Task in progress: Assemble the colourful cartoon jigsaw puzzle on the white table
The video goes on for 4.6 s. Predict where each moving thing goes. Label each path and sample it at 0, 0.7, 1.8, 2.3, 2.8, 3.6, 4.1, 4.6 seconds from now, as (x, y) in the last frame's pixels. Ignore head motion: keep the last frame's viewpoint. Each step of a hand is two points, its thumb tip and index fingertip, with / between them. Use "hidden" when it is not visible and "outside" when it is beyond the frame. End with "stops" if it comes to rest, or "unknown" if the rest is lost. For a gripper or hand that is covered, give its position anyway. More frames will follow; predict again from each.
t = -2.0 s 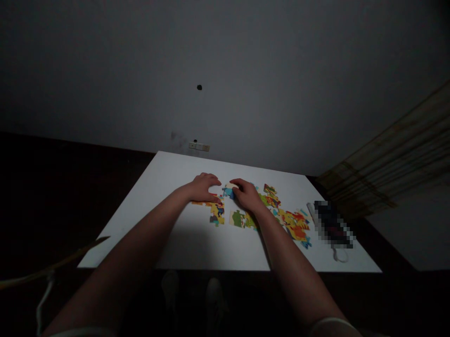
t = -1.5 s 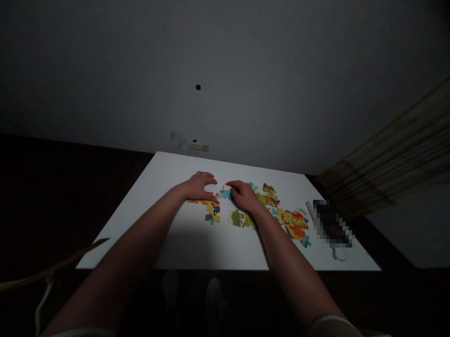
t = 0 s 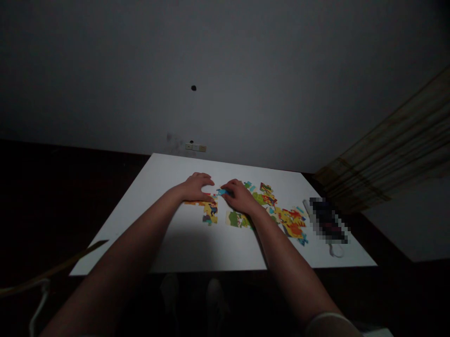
blue and yellow puzzle piece: (302, 240) (302, 240) (302, 240) (302, 240) (301, 240) (300, 240) (303, 238) (313, 231)
right hand: (223, 195)/(220, 189) (260, 176)/(254, 172) (247, 188)/(245, 181) (245, 187)/(243, 181) (317, 181)/(310, 179) (301, 247)/(294, 238) (299, 241)/(301, 228) (304, 233)/(307, 222)

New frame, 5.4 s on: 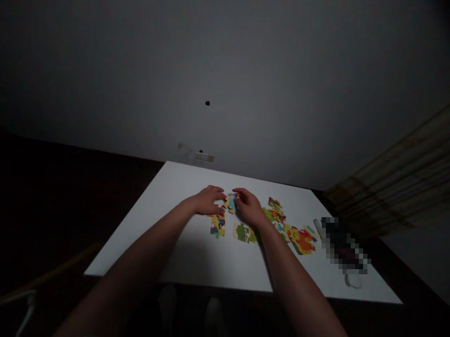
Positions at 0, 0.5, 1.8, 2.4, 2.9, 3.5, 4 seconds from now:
assembled yellow cartoon puzzle section: (215, 220) (215, 220) (209, 217) (208, 216) (208, 216) (206, 211) (206, 213)
blue and yellow puzzle piece: (231, 203) (228, 211) (225, 213) (224, 212) (224, 212) (220, 205) (220, 205)
left hand: (222, 214)/(226, 201) (219, 208)/(226, 200) (218, 211)/(220, 193) (219, 209)/(220, 193) (219, 209)/(221, 194) (219, 199)/(216, 190) (218, 198)/(215, 190)
right hand: (234, 198)/(231, 191) (231, 209)/(225, 206) (233, 203)/(228, 198) (230, 200)/(226, 197) (230, 200)/(226, 198) (253, 198)/(250, 193) (240, 201)/(243, 196)

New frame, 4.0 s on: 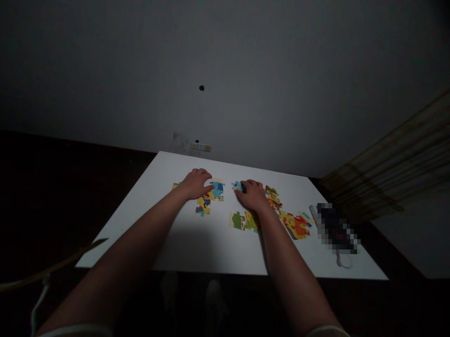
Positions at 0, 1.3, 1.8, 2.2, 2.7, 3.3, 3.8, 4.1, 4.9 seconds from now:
light blue elephant puzzle piece: (238, 186) (228, 192) (225, 194) stops
green and blue edge puzzle piece: hidden hidden hidden hidden (247, 192) (235, 190) (231, 187) stops
right hand: (237, 190)/(240, 185) (224, 199)/(225, 188) (224, 200)/(220, 194) (227, 195)/(222, 193) (247, 198)/(243, 189) (241, 192)/(234, 185) (235, 185)/(230, 180) (235, 187)/(228, 174) (231, 191)/(225, 188)

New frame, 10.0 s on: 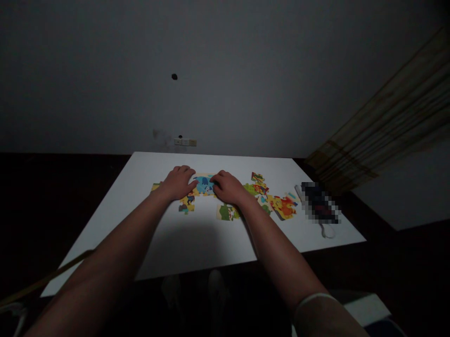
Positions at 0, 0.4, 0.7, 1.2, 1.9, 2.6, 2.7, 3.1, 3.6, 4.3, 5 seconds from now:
teal and green puzzle piece: hidden hidden (261, 216) (261, 216) (258, 215) (198, 191) (199, 193) (196, 195) (213, 182) (208, 191) (220, 195)
right hand: (214, 185)/(210, 181) (218, 178)/(214, 178) (264, 161)/(258, 161) (264, 223)/(265, 219) (262, 222)/(265, 225) (202, 184)/(198, 181) (201, 186)/(197, 182) (199, 189)/(196, 184) (221, 173)/(216, 172) (214, 185)/(212, 183) (220, 184)/(219, 189)

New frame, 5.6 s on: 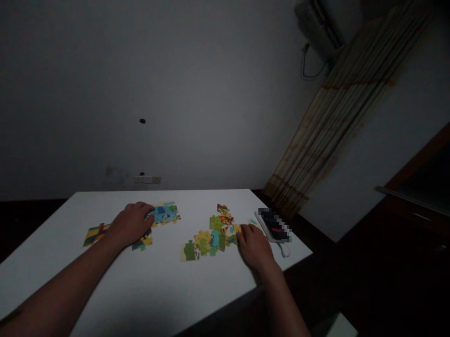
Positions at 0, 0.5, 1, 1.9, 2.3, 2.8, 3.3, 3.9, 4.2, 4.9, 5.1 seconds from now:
orange lion puzzle piece: (245, 237) (242, 238) (242, 236) hidden hidden hidden hidden (241, 246) stops
cream, teal and red puzzle piece: hidden (230, 232) (230, 232) (241, 232) (236, 231) (235, 232) (241, 230) (247, 229) stops
teal, green and orange puzzle piece: hidden hidden hidden (228, 237) (228, 237) (228, 237) (226, 229) (210, 222) (180, 217) stops
left hand: (151, 214)/(153, 210) (153, 216)/(154, 211) (153, 215)/(154, 212) (153, 215)/(153, 210) (153, 215)/(153, 210) (153, 217)/(154, 210) (153, 218)/(154, 211) (155, 220)/(158, 214) (161, 225)/(164, 220) (164, 226)/(170, 221) (164, 227)/(172, 218)
right hand: (239, 231)/(237, 228) (253, 233)/(243, 225) (241, 239)/(239, 229) (241, 235)/(242, 230) (238, 237)/(240, 228) (238, 237)/(232, 229) (227, 239)/(222, 222) (208, 218)/(209, 217) (182, 208)/(182, 207) stops

